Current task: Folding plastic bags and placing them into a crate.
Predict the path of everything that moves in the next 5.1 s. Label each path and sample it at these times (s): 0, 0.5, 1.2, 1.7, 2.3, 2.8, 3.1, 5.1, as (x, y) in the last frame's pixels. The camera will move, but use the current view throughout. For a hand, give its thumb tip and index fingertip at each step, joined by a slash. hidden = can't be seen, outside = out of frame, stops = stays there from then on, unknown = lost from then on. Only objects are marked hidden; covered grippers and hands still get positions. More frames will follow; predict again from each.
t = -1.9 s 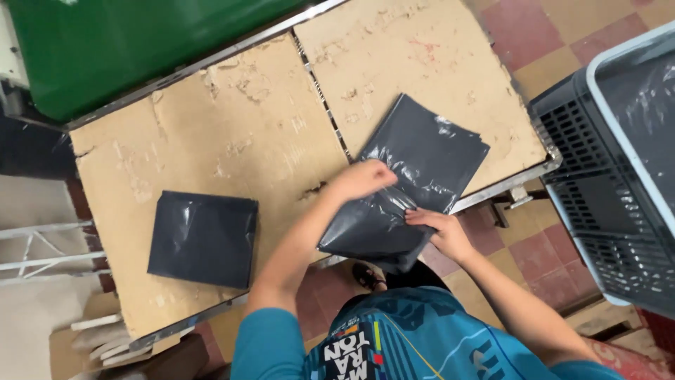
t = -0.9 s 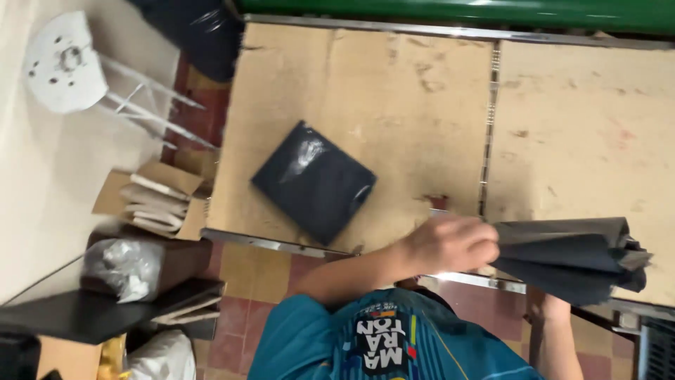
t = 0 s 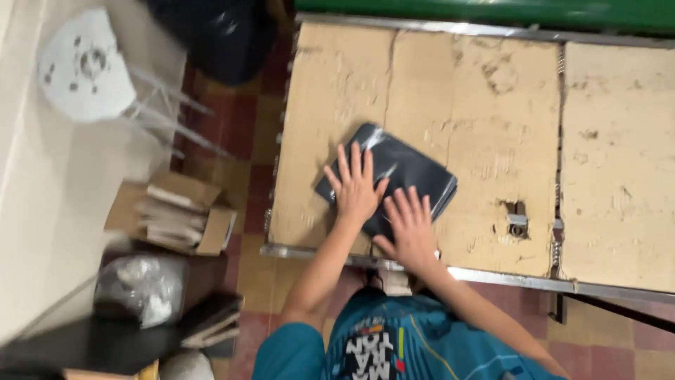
folded black plastic bag: (392, 182) (387, 184) outside outside outside outside outside hidden
left hand: (388, 183)/(369, 153) (369, 156)/(351, 139) outside outside outside outside outside unknown
right hand: (376, 235)/(392, 198) (374, 237)/(390, 197) outside outside outside outside outside (562, 232)/(566, 221)

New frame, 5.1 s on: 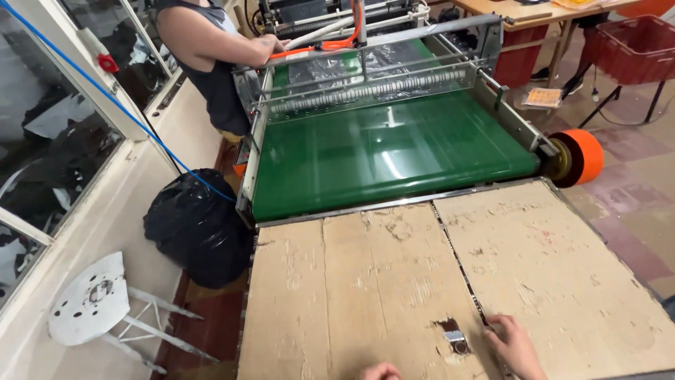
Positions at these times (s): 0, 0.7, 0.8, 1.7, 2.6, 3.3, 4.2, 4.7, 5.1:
black plastic bag: (322, 79) (322, 79) (322, 79) (329, 172) hidden (336, 273) (342, 294) (346, 305) (342, 328)
black plastic bag: (399, 65) (399, 65) (399, 65) (456, 150) (521, 279) stops
right hand: (486, 331)/(486, 320) (469, 220)/(466, 223) (467, 210)/(464, 214) (474, 185)/(464, 194) outside (381, 293)/(390, 290) (385, 250)/(388, 228) (366, 247)/(365, 240) (395, 341)/(393, 342)

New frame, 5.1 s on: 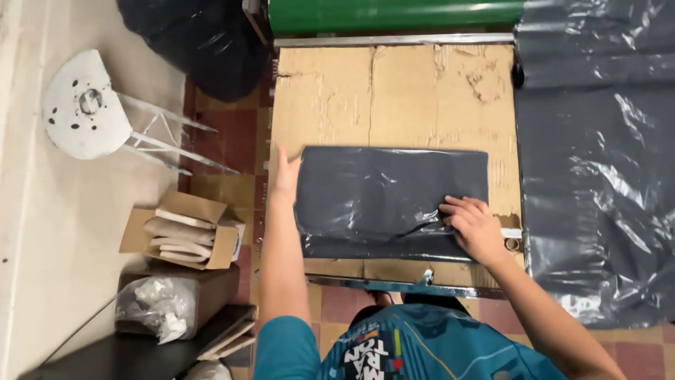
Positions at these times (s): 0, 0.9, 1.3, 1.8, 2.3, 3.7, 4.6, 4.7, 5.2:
black plastic bag: (392, 203) (394, 209) (385, 222) (397, 219) (384, 223) stops
black plastic bag: (601, 169) (601, 169) (601, 169) (601, 169) (552, 161) (572, 190) (534, 178) (531, 182) (541, 226)
left hand: (281, 150)/(316, 148) (362, 227)/(346, 194) (360, 285)/(351, 283) (342, 211)/(339, 204) (492, 291)/(514, 257) (611, 132)/(577, 112) (604, 170)/(612, 165) (585, 164)/(598, 158) (526, 184)/(525, 173)
right hand: (448, 223)/(447, 225) (415, 195)/(433, 164) (360, 291)/(364, 265) (428, 258)/(420, 249) outside outside outside outside outside

